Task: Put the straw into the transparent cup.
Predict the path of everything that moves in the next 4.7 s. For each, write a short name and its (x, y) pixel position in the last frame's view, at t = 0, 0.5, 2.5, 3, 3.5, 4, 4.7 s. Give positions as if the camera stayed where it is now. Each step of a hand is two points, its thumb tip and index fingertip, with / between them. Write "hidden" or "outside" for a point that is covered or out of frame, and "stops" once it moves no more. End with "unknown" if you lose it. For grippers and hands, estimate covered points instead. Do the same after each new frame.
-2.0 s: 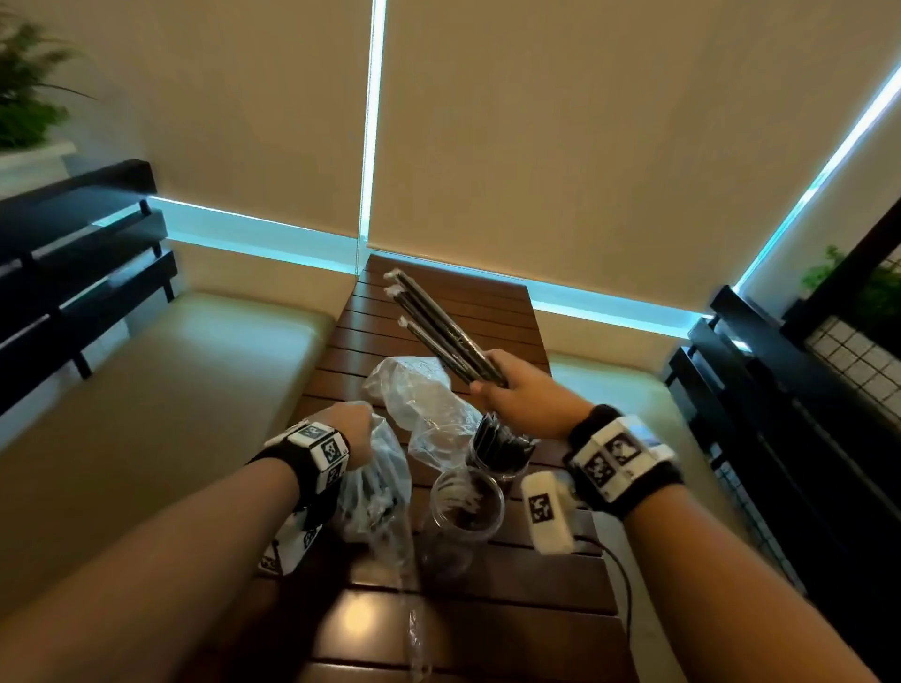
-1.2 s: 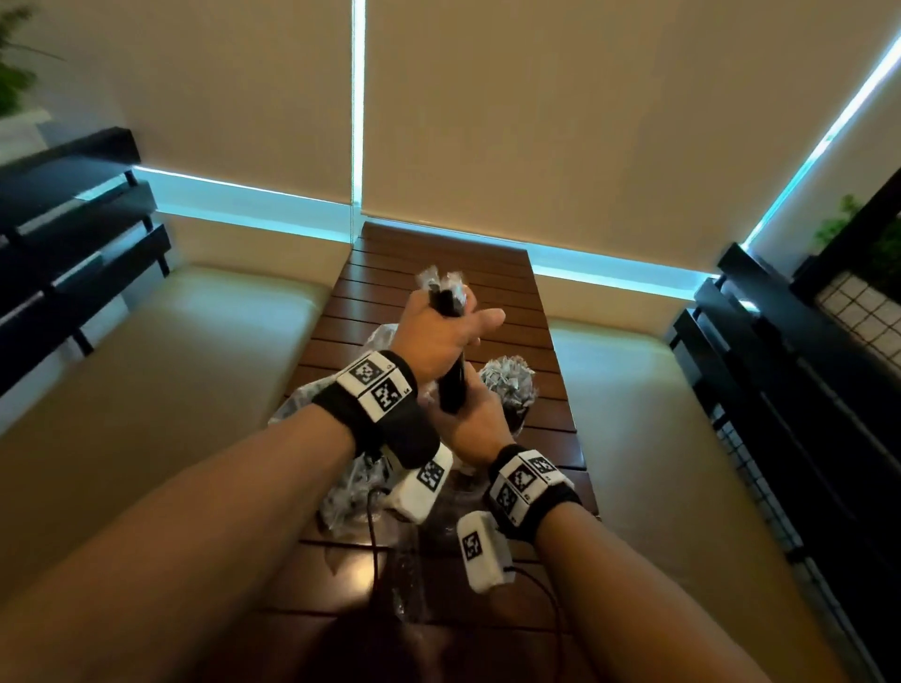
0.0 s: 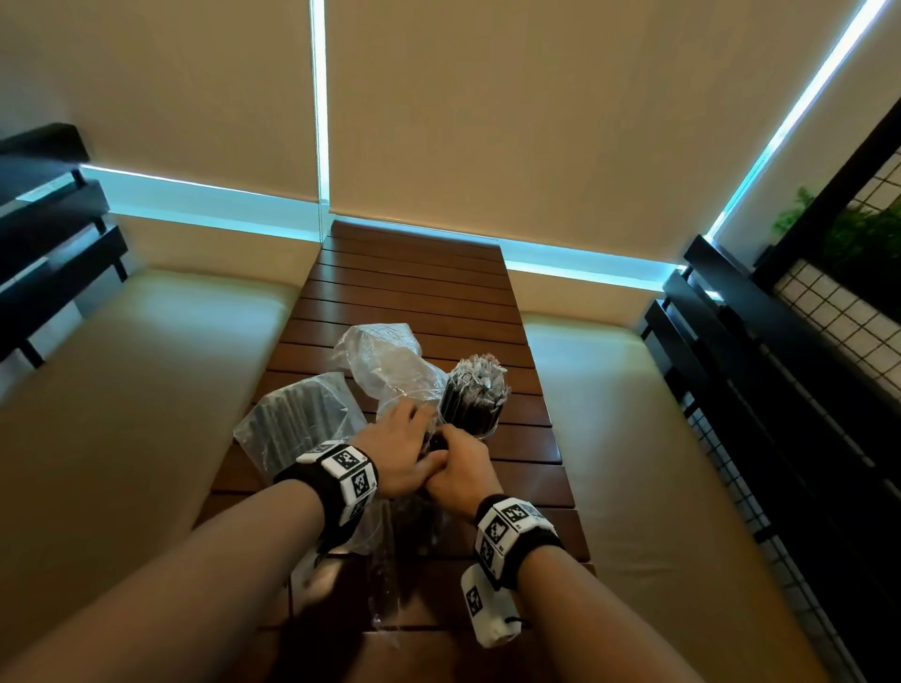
bunch of wrapped black straws: (435, 442) (404, 452) (404, 452) (404, 452) (404, 452) (404, 452) hidden
bunch of wrapped black straws: hidden hidden hidden (347, 408) (407, 372) (376, 342) (435, 433)
clear plastic bag of straws: (307, 425) (311, 450) (314, 449) (335, 440) (340, 430) (308, 412) (308, 412)
left hand: (446, 454)/(434, 409) (356, 483)/(336, 419) (304, 414)/(304, 405) (335, 389)/(330, 398) (333, 380)/(329, 396) (385, 290)/(366, 281) (463, 383)/(446, 383)
right hand: (425, 472)/(425, 443) (395, 444)/(411, 407) (309, 462)/(298, 455) (352, 430)/(359, 414) (427, 389)/(429, 388) (390, 401)/(398, 388) (412, 449)/(427, 424)

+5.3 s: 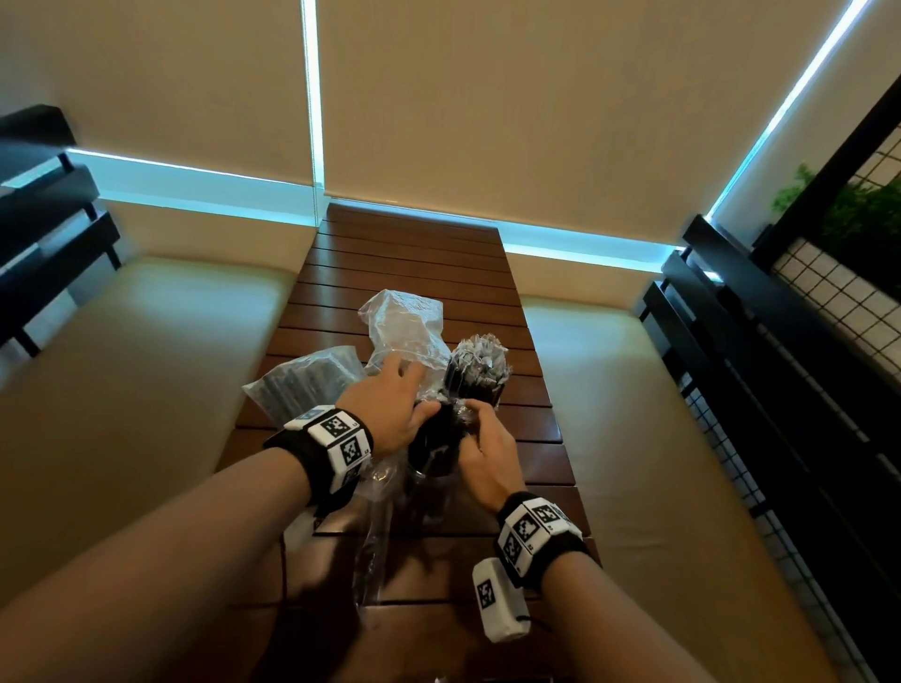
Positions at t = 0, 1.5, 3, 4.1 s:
clear plastic bag of straws: (313, 394) (319, 389) (280, 427) (303, 412)
left hand: (439, 402)/(424, 374) (331, 383)/(322, 396) (280, 397)/(284, 404) (276, 382)/(281, 376)
right hand: (463, 435)/(459, 403) (340, 423)/(341, 425) (294, 430)/(298, 419) (324, 416)/(334, 402)

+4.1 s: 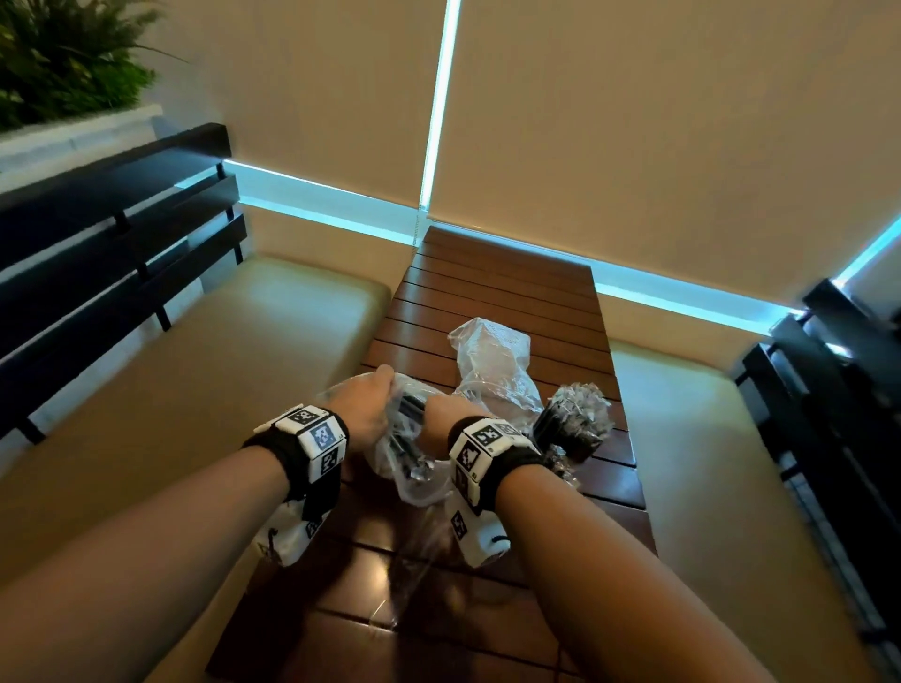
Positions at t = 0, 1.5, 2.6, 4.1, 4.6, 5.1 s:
bunch of wrapped black straws: (412, 410) (437, 416) (477, 424) (528, 458) (510, 462) hidden
clear plastic bag of straws: (403, 434) (393, 419) (388, 419) (398, 420) (398, 420) (396, 428)
clear plastic wrapper strip: (403, 580) (403, 584) (417, 601) stops
left hand: (382, 400)/(388, 396) (452, 497)/(445, 498) (408, 525)/(405, 510) (565, 468)/(535, 399) (517, 464)/(526, 396) (399, 464)/(411, 403)
right hand: (420, 440)/(429, 427) (454, 444)/(455, 450) (508, 454)/(522, 429) (484, 499)/(512, 429) (485, 470)/(540, 401) (454, 452)/(473, 416)

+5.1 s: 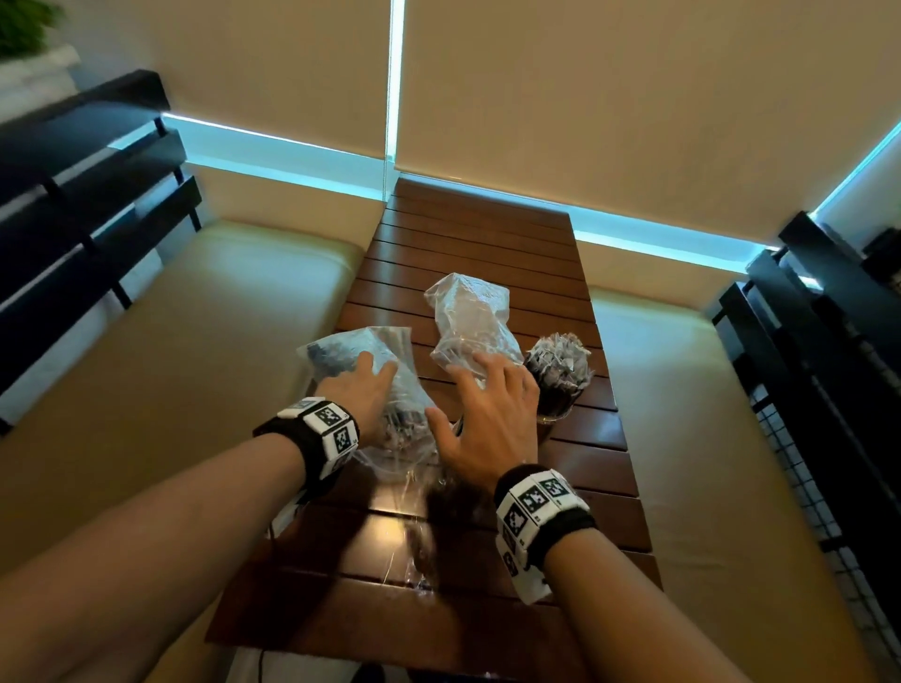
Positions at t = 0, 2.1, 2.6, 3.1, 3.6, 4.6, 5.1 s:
bunch of wrapped black straws: hidden hidden hidden (376, 393) (434, 347) (450, 350) (458, 352)
clear plastic bag of straws: (373, 391) (352, 408) (351, 393) (363, 418) (388, 440) (376, 442) (376, 442)
left hand: (380, 428)/(388, 366) (365, 393)/(366, 400) (346, 393)/(346, 403) (363, 366)/(377, 363) (418, 412)/(414, 374) (506, 331)/(502, 318) (504, 303)/(483, 324)
right hand: (434, 412)/(452, 375) (355, 417)/(356, 402) (348, 416)/(334, 423) (386, 441)/(393, 425) (456, 399)/(466, 386) (480, 282)/(459, 262) (459, 464)/(507, 380)

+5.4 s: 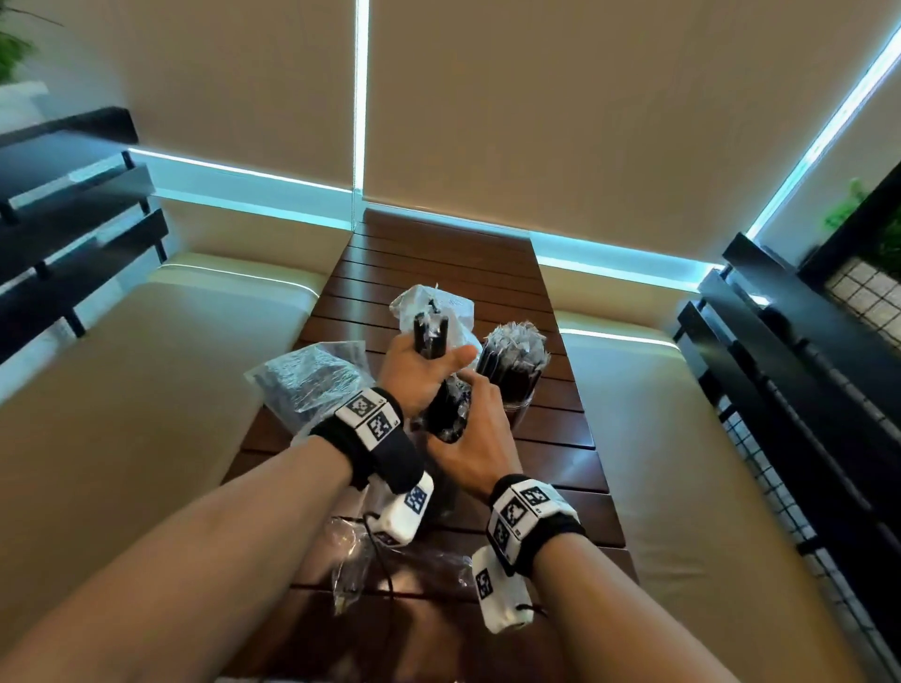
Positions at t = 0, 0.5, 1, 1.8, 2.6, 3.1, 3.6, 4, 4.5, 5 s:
bunch of wrapped black straws: (434, 369) (451, 401) hidden hidden hidden hidden hidden hidden hidden hidden
bunch of wrapped black straws: hidden hidden hidden hidden hidden hidden hidden (314, 413) (374, 398) (499, 293)
clear plastic bag of straws: (315, 389) (315, 389) (315, 389) (298, 406) (265, 408) (282, 396) (298, 397) (311, 404) (337, 431) (335, 479)
left hand: (474, 344)/(458, 357) (481, 367)/(458, 269) (488, 395)/(472, 350) (325, 426)/(322, 389) (289, 406)/(303, 406) (292, 392)/(313, 389) (295, 394)/(316, 391) (299, 382)/(309, 381) (325, 391)/(324, 389) (462, 385)/(456, 378)
right hand: (416, 431)/(458, 371) (427, 430)/(464, 376) (430, 435)/(460, 372) (329, 407)/(338, 401) (307, 450)/(304, 441) (332, 452)/(336, 445) (291, 446)/(299, 438) (313, 430)/(329, 418) (421, 417)/(425, 410) (465, 338)/(482, 361)

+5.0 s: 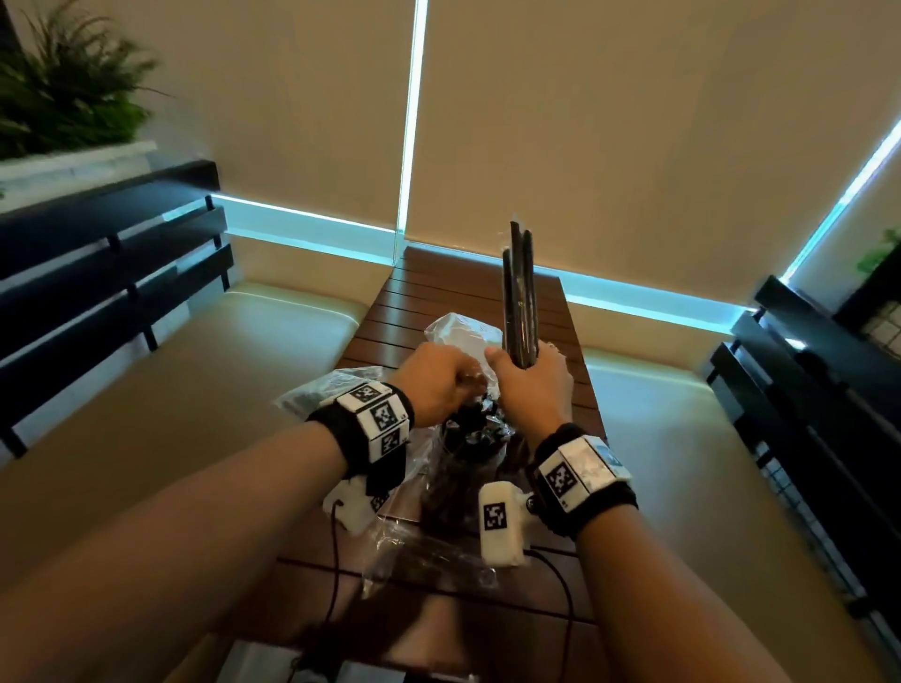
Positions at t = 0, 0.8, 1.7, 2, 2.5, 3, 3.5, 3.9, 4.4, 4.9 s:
bunch of wrapped black straws: (521, 307) (496, 333) (454, 267) (489, 298) (449, 303) (455, 344) (481, 369) (476, 407) hidden hidden
clear plastic wrapper strip: (422, 560) (371, 541) (411, 557) stops
left hand: (487, 387)/(483, 381) (296, 496)/(287, 507) (505, 261)/(484, 288) (498, 320)/(481, 320) (500, 290)/(470, 303) (499, 326)/(472, 337) (522, 381)/(491, 363) (508, 350)/(507, 347) (502, 390)/(492, 370) (406, 375)/(405, 359)
right hand: (491, 344)/(505, 363) (477, 366)/(488, 385) (431, 350)/(448, 320) (569, 201)/(553, 201) (484, 375)/(509, 326) (436, 436)/(489, 380) (444, 425)/(500, 379) (442, 425)/(501, 376) (447, 432)/(496, 380) (431, 370)/(466, 348)

